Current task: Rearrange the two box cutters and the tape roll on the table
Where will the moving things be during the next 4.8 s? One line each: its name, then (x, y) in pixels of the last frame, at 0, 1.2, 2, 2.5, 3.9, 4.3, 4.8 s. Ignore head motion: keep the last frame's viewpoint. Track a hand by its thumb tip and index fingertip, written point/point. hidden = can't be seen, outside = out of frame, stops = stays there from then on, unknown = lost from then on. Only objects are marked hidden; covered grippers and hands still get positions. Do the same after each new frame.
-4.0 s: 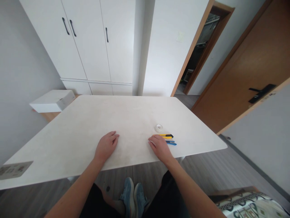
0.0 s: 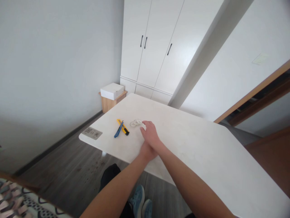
right hand: (142, 128)/(142, 123) (191, 165)/(191, 155) (191, 165)/(191, 155) unknown

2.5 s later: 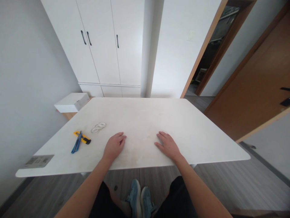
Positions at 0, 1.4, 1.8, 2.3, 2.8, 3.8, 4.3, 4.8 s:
stack of clear tape rolls: (99, 127) (99, 127) (99, 127) (97, 127) (96, 128) (92, 131) stops

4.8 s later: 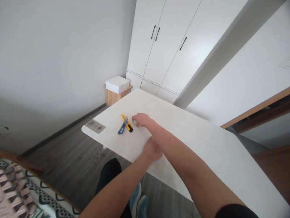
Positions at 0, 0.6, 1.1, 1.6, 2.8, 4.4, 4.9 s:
stack of clear tape rolls: (135, 122) (180, 145) (178, 151) (181, 151) (179, 151) (228, 172) (228, 172)
left hand: (163, 144)/(167, 139) (162, 146)/(163, 147) (163, 146)/(164, 145) (163, 146)/(164, 145) (164, 146)/(164, 146) (162, 147)/(164, 146) (161, 147)/(161, 148)
right hand: (136, 126)/(133, 121) (181, 149)/(177, 142) (181, 158)/(176, 148) (195, 172)/(193, 157) (181, 159)/(176, 147) (173, 142)/(172, 142) (127, 125)/(130, 123)

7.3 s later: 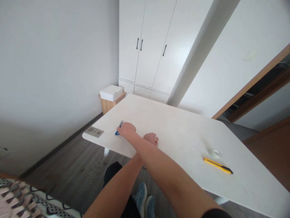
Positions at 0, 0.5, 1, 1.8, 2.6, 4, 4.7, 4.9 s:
blue box cutter: (119, 128) (153, 126) (219, 172) (222, 172) stops
right hand: (119, 129)/(122, 129) (150, 131)/(150, 131) (227, 177)/(222, 173) (168, 149)/(170, 141) (168, 149)/(170, 140) (168, 149)/(171, 140) (220, 173)/(214, 169) (221, 171)/(217, 167)

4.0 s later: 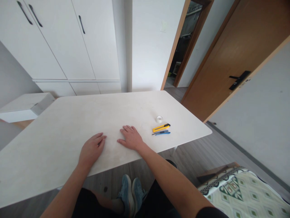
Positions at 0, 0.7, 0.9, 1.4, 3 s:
yellow box cutter: (161, 128) (161, 128) (160, 129) (158, 129) (70, 129)
blue box cutter: (161, 133) (161, 133) (161, 132) (160, 129) (70, 128)
stack of clear tape rolls: (159, 119) (159, 119) (159, 119) (159, 119) (67, 138)
right hand: (117, 141)/(120, 130) (162, 133)/(158, 132) (163, 131)/(160, 130) (164, 131)/(160, 129) (67, 137)/(76, 132)

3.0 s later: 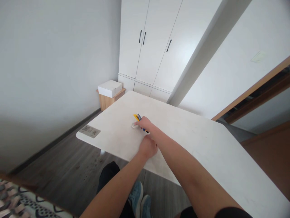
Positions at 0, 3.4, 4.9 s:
yellow box cutter: (138, 119) (130, 125) (130, 125)
blue box cutter: (141, 120) (122, 129) (122, 129)
stack of clear tape rolls: (135, 125) (144, 126) (137, 125)

